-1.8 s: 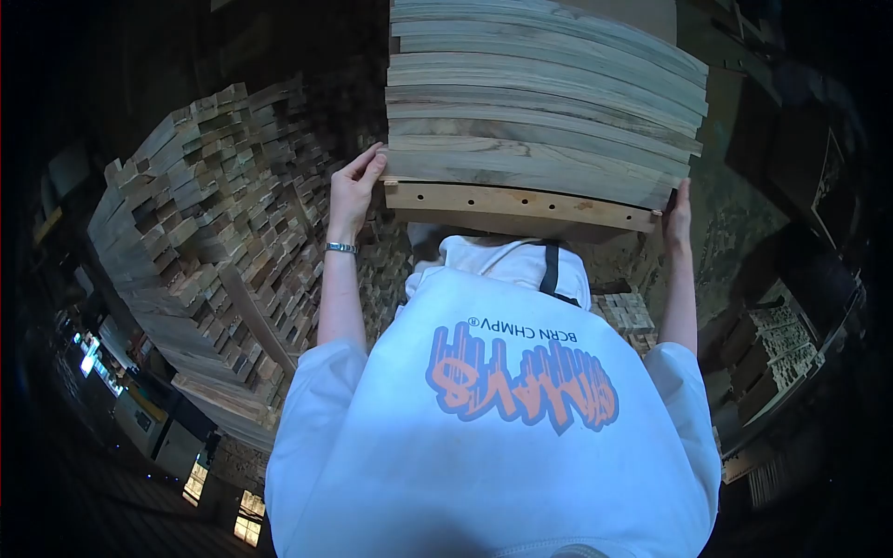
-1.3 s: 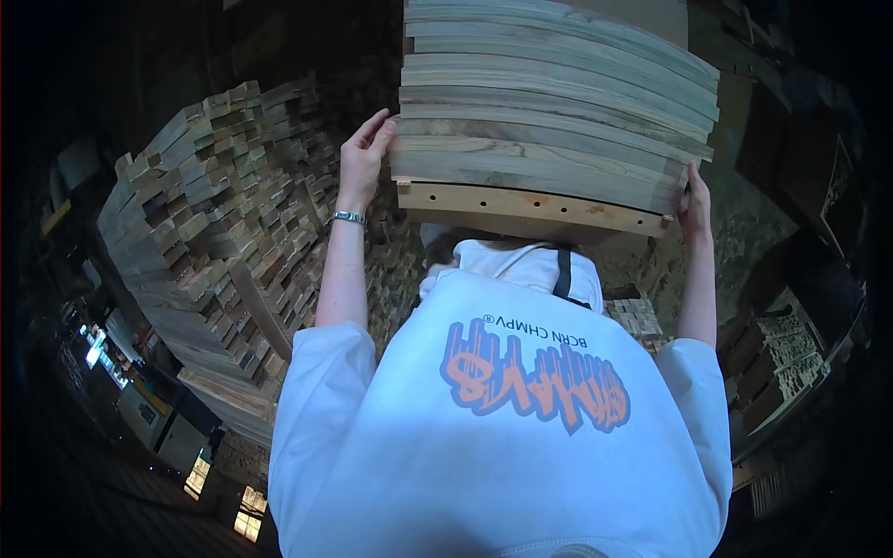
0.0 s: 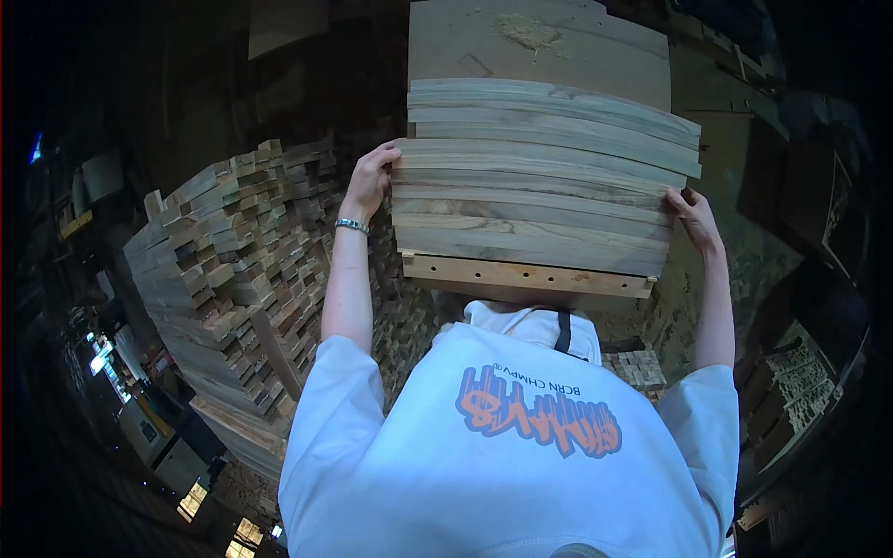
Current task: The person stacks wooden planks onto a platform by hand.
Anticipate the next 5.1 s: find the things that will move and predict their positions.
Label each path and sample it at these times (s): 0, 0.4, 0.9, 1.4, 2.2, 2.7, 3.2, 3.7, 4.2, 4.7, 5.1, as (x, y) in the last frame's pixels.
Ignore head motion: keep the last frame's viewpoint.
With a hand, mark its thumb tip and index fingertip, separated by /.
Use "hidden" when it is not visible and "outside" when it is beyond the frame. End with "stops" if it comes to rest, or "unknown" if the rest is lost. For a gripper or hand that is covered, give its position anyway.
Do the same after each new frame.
bundle of wooden planks: (530, 226) (536, 221) (536, 220) (535, 219) (535, 219) (541, 172) outside outside outside outside outside
bundle of wooden planks: (544, 137) (545, 132) (544, 130) (541, 128) (545, 122) (544, 80) outside outside outside outside outside
wooden sliding saw table: (537, 146) (537, 146) (537, 146) (537, 146) (537, 146) (547, 104) outside outside outside outside outside
left hand: (395, 148)/(405, 138) (399, 138)/(400, 137) (396, 134)/(400, 129) (388, 94)/(399, 95) (396, 93)/(377, 74) (566, 66)/(554, 40) outside outside outside unknown
right hand: (668, 190)/(664, 190) (674, 159)/(669, 158) (674, 151)/(671, 146) (674, 137)/(668, 136) (619, 186)/(672, 162) (516, 207)/(549, 174) outside outside outside outside outside

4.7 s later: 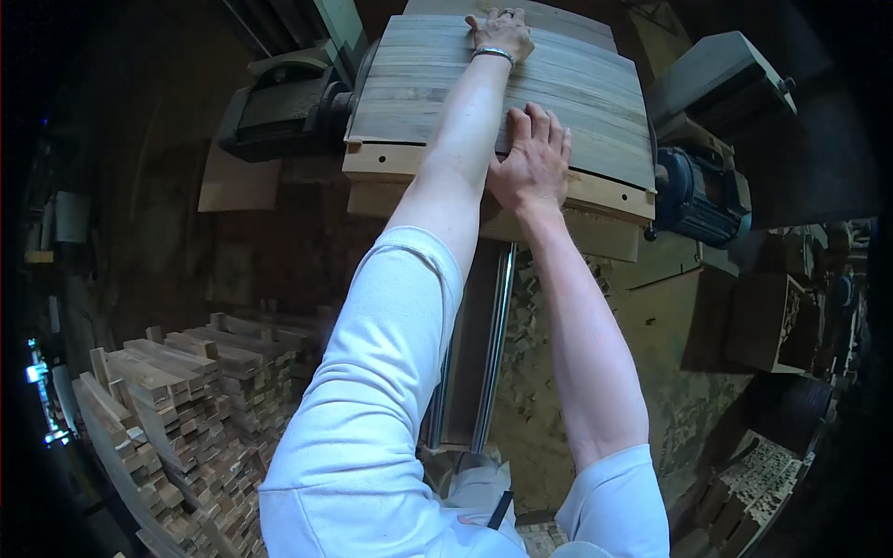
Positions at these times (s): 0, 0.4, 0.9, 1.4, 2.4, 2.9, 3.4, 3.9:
bundle of wooden planks: (502, 123) (496, 198) (510, 100) (544, 239) (471, 510) (482, 498) outside outside
bundle of wooden planks: (509, 56) (506, 106) (507, 42) (525, 122) (479, 434) (493, 424) (501, 420) (574, 535)
wooden sliding saw table: (505, 91) (501, 143) (507, 76) (511, 184) (473, 415) stops
left hand: (522, 30)/(518, 14) (527, 72)/(517, 53) (521, 21)/(518, 0) (514, 90)/(499, 75) (489, 454)/(500, 409) (491, 442)/(497, 395) (440, 448)/(501, 392) outside/(573, 509)
right hand: (484, 141)/(519, 108) (475, 223)/(514, 186) (487, 111)/(521, 82) (465, 257)/(513, 216) (587, 431)/(624, 411) (491, 530)/(492, 483) outside unknown

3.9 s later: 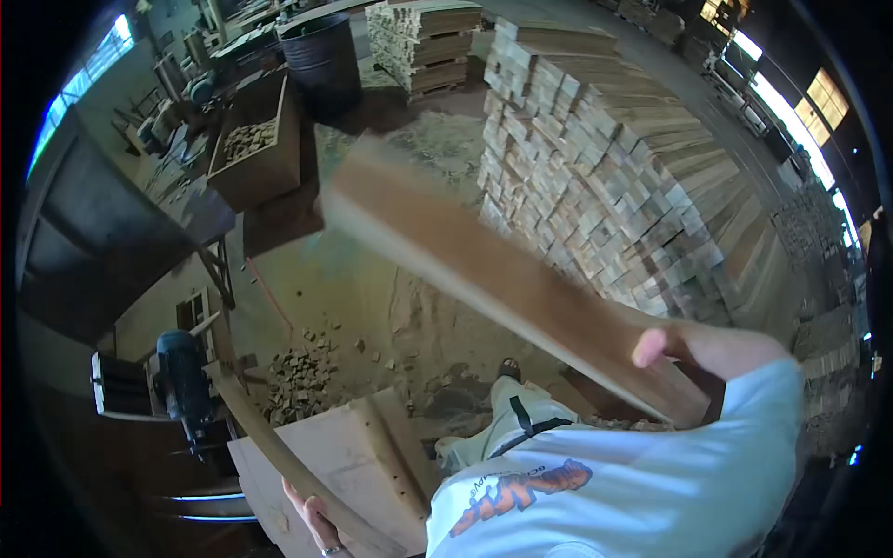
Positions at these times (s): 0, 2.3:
left hand: (314, 499)/(287, 471) (563, 21)/(570, 8)
right hand: (647, 355)/(559, 302) (570, 257)/(586, 279)

